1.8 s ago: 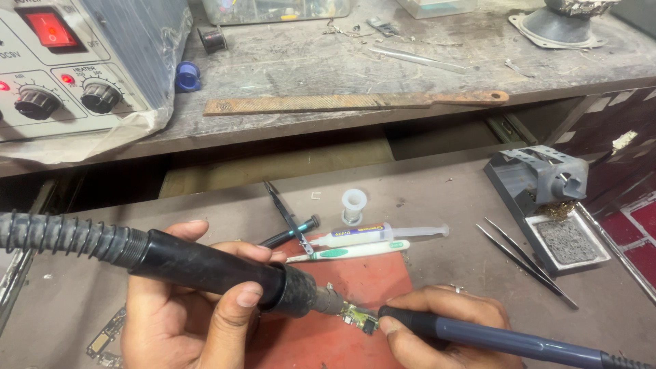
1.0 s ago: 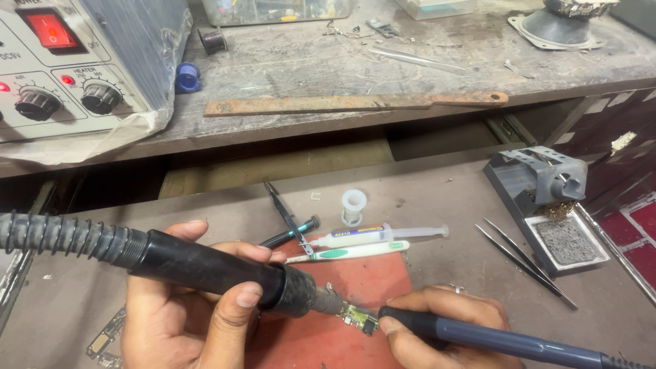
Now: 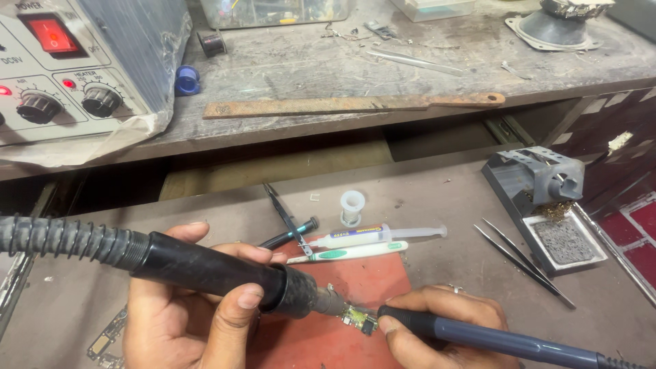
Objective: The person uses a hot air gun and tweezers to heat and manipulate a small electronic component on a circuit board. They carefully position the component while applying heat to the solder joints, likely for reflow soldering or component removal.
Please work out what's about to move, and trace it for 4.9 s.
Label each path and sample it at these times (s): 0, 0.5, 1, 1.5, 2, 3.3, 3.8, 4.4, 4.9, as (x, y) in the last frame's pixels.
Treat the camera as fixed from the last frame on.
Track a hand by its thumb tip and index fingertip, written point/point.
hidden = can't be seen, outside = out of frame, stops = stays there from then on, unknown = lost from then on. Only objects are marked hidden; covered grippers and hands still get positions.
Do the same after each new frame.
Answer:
blue soldering iron with black grip: (468, 334) (468, 334) (469, 334) (469, 333) (469, 335) (469, 333) (467, 332) (464, 323) (460, 312)
right hand: (392, 327)/(396, 313) (393, 329)/(393, 313) (393, 328)/(393, 313) (393, 328)/(393, 313) (391, 329)/(394, 314) (392, 327)/(392, 313) (392, 327)/(393, 313) (398, 319)/(402, 301) (399, 308)/(403, 297)

